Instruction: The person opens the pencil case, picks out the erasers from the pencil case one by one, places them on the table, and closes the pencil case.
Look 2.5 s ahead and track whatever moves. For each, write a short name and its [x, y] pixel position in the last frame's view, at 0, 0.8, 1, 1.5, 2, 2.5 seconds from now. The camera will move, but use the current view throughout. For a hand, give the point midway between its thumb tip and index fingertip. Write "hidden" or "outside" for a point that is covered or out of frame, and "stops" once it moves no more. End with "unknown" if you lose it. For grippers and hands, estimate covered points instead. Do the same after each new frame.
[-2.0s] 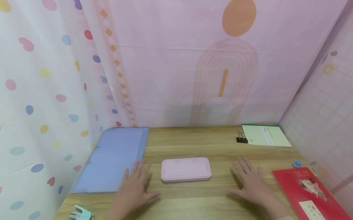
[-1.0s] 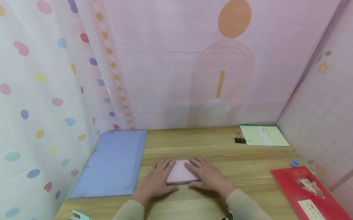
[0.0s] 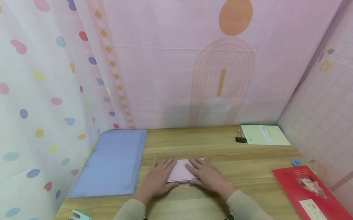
pink pencil case: [182, 170] [184, 170] [185, 171] [185, 170] [185, 169] [184, 162]
left hand: [170, 170] [156, 174] [157, 180] [160, 186] [160, 186] unknown
right hand: [179, 172] [194, 173] [195, 174] [198, 168] [196, 157] [189, 147]

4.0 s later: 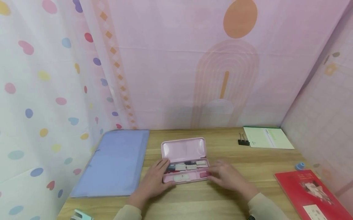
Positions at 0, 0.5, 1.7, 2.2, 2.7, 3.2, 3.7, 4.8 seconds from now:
pink eraser: [204, 175] [203, 175] [211, 167] [227, 156] [227, 154] [226, 153] hidden [227, 154]
right hand: [198, 173] [195, 174] [202, 165] [219, 154] [218, 153] [218, 153] [204, 153] [193, 161]

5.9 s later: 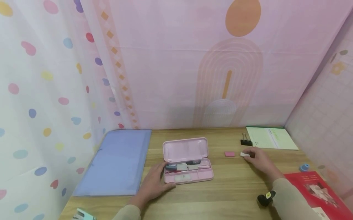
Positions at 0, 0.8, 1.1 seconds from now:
right hand: [234, 154] [234, 153] [224, 150]

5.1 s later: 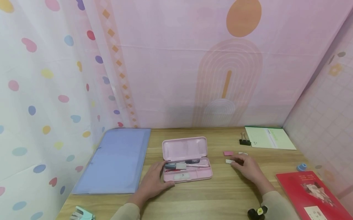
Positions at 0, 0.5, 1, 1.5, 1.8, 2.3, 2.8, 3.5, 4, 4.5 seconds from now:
light gray eraser: [181, 166] [181, 166] [181, 165] [180, 165] [180, 165] [180, 165] [208, 161] [241, 162] stops
right hand: [220, 159] [184, 163] [172, 164] [173, 164] [172, 165] [173, 165] [200, 162] [233, 162] [236, 160] [236, 158]

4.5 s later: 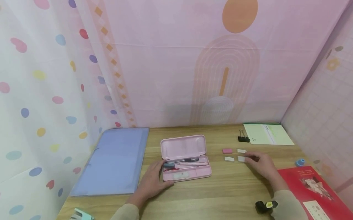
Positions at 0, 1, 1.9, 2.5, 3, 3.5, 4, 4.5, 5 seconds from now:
dark blue eraser: [169, 166] [169, 165] [171, 164] [220, 165] [235, 169] stops
right hand: [235, 155] [164, 165] [165, 162] [214, 163] [230, 166] [228, 166] [226, 168] [226, 167] [204, 168]

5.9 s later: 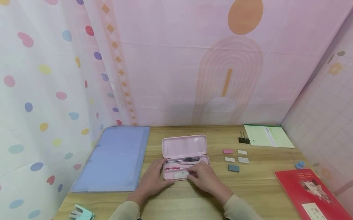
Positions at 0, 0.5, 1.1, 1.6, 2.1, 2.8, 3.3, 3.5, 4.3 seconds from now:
large white eraser: [181, 175] [181, 174] [180, 175] [193, 169] [241, 176] stops
right hand: [178, 173] [179, 173] [176, 171] [190, 166] [236, 172] [237, 175] [235, 177] [234, 177] [211, 149]

